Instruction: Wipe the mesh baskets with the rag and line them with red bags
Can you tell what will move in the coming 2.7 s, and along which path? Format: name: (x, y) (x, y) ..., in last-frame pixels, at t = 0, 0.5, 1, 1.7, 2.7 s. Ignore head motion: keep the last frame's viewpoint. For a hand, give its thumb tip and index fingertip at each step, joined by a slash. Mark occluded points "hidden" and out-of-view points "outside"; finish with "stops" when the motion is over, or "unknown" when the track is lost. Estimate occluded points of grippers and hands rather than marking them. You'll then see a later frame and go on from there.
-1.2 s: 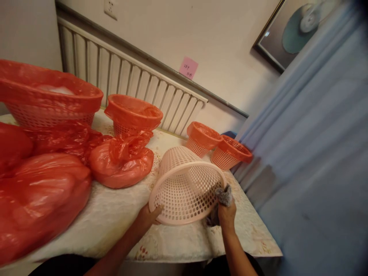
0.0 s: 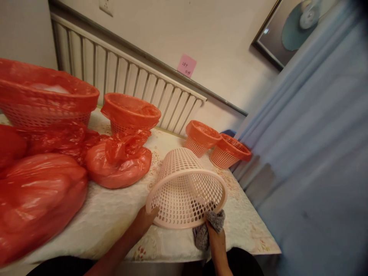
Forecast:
grey rag: (210, 225) (222, 233) (211, 235) (203, 237) (209, 202)
left hand: (159, 207)/(160, 203) (159, 208)/(160, 204) (161, 209)/(162, 207) (162, 211)/(163, 206) (164, 217)/(167, 210)
right hand: (207, 218)/(209, 216) (227, 228)/(229, 222) (213, 228)/(214, 216) (207, 226)/(204, 217) (212, 193)/(217, 189)

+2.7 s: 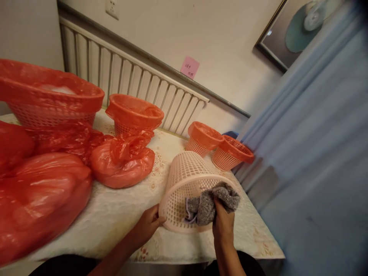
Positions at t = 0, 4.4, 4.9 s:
pale pink mesh basket: (194, 192) (200, 190) (205, 194)
left hand: (167, 218)/(170, 211) (161, 208)/(164, 209) (165, 214)/(165, 217)

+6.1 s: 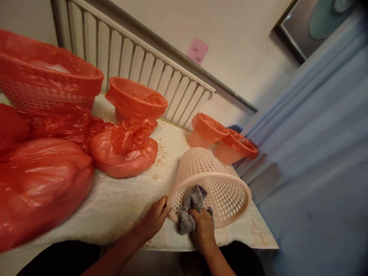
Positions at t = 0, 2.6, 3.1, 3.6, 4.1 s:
pale pink mesh basket: (206, 186) (220, 211) (218, 212) (222, 214) (230, 220)
grey rag: (191, 207) (193, 229) (194, 222) hidden hidden
left hand: (171, 205)/(170, 209) (186, 247)/(183, 253) (191, 245)/(186, 247) (187, 244)/(184, 246) (204, 250)/(200, 248)
right hand: (193, 219)/(188, 216) (191, 239)/(186, 232) (200, 234)/(194, 231) unknown

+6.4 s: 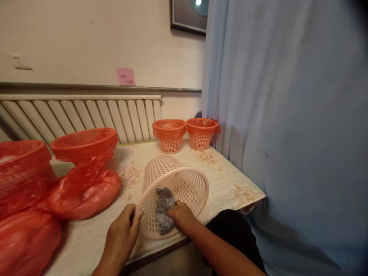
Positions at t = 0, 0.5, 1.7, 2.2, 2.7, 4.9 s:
pale pink mesh basket: (172, 193) (175, 192) (173, 199) (148, 180) (136, 179) (144, 171)
grey rag: (164, 209) (161, 216) (187, 206) (194, 195) (198, 187) (197, 185)
left hand: (141, 212)/(140, 215) (146, 225)/(146, 229) (134, 220)/(130, 228) (112, 199)/(112, 199) (105, 189)/(103, 199) unknown
right hand: (169, 217)/(168, 219) (165, 227)/(162, 225) (186, 206)/(180, 203) unknown

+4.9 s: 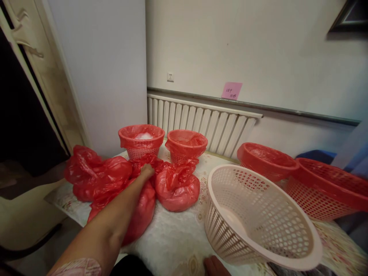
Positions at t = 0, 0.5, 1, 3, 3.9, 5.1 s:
empty red plastic bag: hidden (147, 164) (151, 152) (226, 258) outside (217, 275)

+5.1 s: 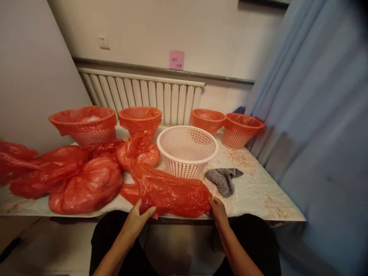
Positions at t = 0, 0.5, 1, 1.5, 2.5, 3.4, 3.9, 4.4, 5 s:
empty red plastic bag: (170, 193) (169, 196) (170, 195) (167, 197) (170, 198) (163, 202) (87, 200) (146, 105) (175, 137)
left hand: (155, 206)/(152, 195) (151, 196)/(151, 194) unknown
right hand: (208, 197)/(211, 201) (199, 210)/(197, 202) (213, 199)/(208, 195) (208, 212)/(201, 201) (208, 211)/(204, 204) (220, 218)/(212, 215) (215, 212)/(206, 212) (200, 137)/(194, 133) (224, 114)/(213, 119)

